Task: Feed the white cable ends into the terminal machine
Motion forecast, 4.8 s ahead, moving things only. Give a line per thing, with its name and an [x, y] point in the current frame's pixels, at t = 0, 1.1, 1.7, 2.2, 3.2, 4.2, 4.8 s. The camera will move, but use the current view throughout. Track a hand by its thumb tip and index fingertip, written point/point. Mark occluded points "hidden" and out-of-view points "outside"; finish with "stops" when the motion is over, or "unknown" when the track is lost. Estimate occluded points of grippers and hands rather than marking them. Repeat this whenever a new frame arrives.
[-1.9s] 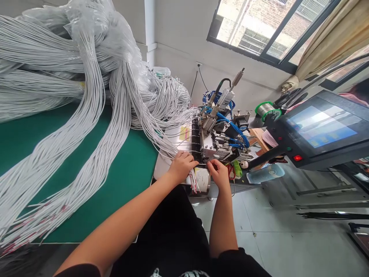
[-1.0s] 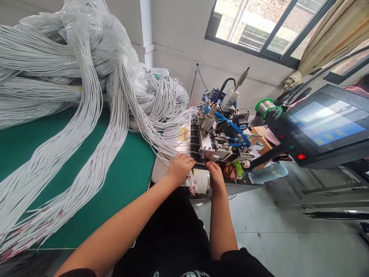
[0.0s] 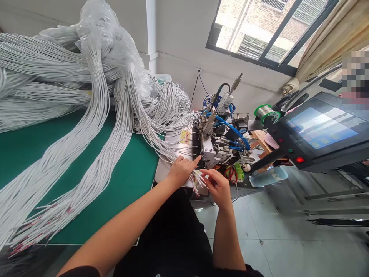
white cable: [199, 172] [202, 166] [204, 166] [204, 165] [200, 163] hidden hidden
left hand: [194, 165]/[200, 157] [196, 166]/[194, 169] [193, 168]/[199, 166] [194, 167]/[201, 165] [190, 169]/[196, 163] [196, 166]/[199, 161] [193, 167]/[198, 165]
right hand: [204, 177]/[200, 172] [212, 167]/[208, 164] [208, 167]/[208, 168] [209, 165]/[209, 170] [212, 167]/[212, 173] [211, 169]/[210, 166] [210, 167]/[209, 166]

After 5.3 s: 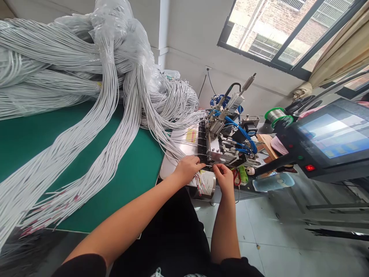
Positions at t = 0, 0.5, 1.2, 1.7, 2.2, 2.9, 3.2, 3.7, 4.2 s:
white cable: hidden hidden hidden [205, 173] [208, 168] [207, 166] stops
left hand: [199, 167]/[204, 165] [198, 166]/[203, 164] [193, 167]/[201, 162] [201, 165]/[203, 157] [203, 166]/[205, 159] [199, 165]/[200, 166] [197, 166]/[199, 166] [196, 166]/[204, 163] [194, 167]/[202, 165]
right hand: [214, 166]/[213, 169] [213, 166]/[215, 171] [221, 172]/[219, 176] [213, 180]/[211, 177] [217, 172]/[215, 170] [218, 169]/[214, 166] [219, 168]/[216, 164] [217, 168]/[215, 167] [214, 166]/[213, 168]

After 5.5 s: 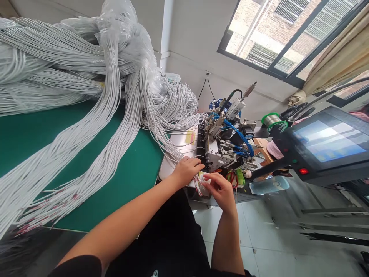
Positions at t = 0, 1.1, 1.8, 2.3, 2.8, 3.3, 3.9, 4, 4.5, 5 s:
white cable: [201, 175] [208, 169] [207, 166] [206, 167] hidden hidden hidden hidden hidden hidden
white cable: hidden hidden hidden hidden hidden [198, 184] [208, 168] [208, 169] [209, 170] [208, 167]
right hand: [204, 184]/[203, 178] [217, 170]/[214, 169] [212, 167]/[212, 171] [211, 167]/[213, 173] [219, 173]/[217, 179] [204, 194]/[204, 195] [219, 168]/[217, 168] [219, 168]/[216, 167] [215, 171]/[213, 170] [212, 167]/[212, 171]

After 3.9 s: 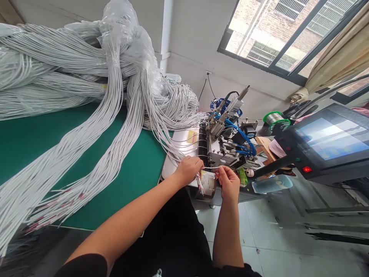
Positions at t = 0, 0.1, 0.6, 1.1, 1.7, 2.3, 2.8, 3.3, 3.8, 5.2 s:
white cable: hidden hidden hidden hidden hidden hidden [198, 177] [204, 174] [200, 175] [210, 168]
left hand: [203, 166]/[200, 168] [201, 166]/[200, 169] [198, 170]/[207, 167] [198, 168]/[206, 166] [197, 167]/[203, 165] [196, 167]/[205, 161] [201, 165]/[204, 162] [201, 166]/[200, 167] [202, 166]/[203, 164] [197, 170]/[204, 167]
right hand: [221, 168]/[219, 168] [221, 167]/[218, 166] [217, 170]/[215, 169] [215, 167]/[215, 170] [214, 166]/[215, 172] [222, 173]/[220, 176] [202, 186]/[199, 182] [209, 178]/[207, 174] [204, 180]/[199, 176] [218, 171]/[217, 170]

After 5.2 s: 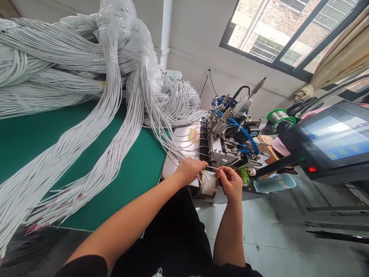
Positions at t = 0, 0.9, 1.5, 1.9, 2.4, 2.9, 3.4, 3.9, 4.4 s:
white cable: hidden hidden hidden hidden [204, 181] [212, 170] [211, 166] stops
left hand: [198, 170]/[205, 167] [198, 166]/[203, 166] [195, 167]/[199, 165] [196, 167]/[206, 159] [198, 167]/[205, 162] [205, 169]/[207, 167] [204, 164]/[202, 167] [201, 167]/[202, 169] [200, 165]/[200, 169]
right hand: [220, 171]/[218, 169] [215, 166]/[217, 172] [218, 169]/[218, 175] [224, 173]/[221, 178] [208, 189]/[208, 190] [219, 171]/[218, 172] [223, 168]/[220, 169] [223, 166]/[219, 169] [220, 168]/[218, 167]

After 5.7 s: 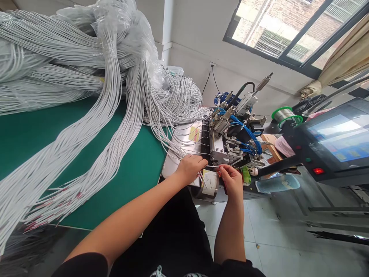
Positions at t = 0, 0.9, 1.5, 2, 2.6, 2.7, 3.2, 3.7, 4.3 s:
white cable: hidden hidden hidden hidden [201, 169] [202, 168] [209, 162] [211, 165] [211, 166]
left hand: [201, 166]/[203, 166] [198, 165]/[204, 164] [196, 166]/[203, 164] [197, 163]/[199, 157] [200, 163]/[203, 158] [197, 162]/[204, 158] [202, 161]/[204, 159] [202, 165]/[202, 168] [196, 168]/[205, 165]
right hand: [220, 168]/[219, 167] [217, 165]/[217, 171] [217, 166]/[217, 172] [225, 171]/[222, 175] [206, 171]/[204, 169] [204, 170]/[203, 168] [217, 165]/[216, 164] [220, 166]/[217, 162] [218, 166]/[217, 168]

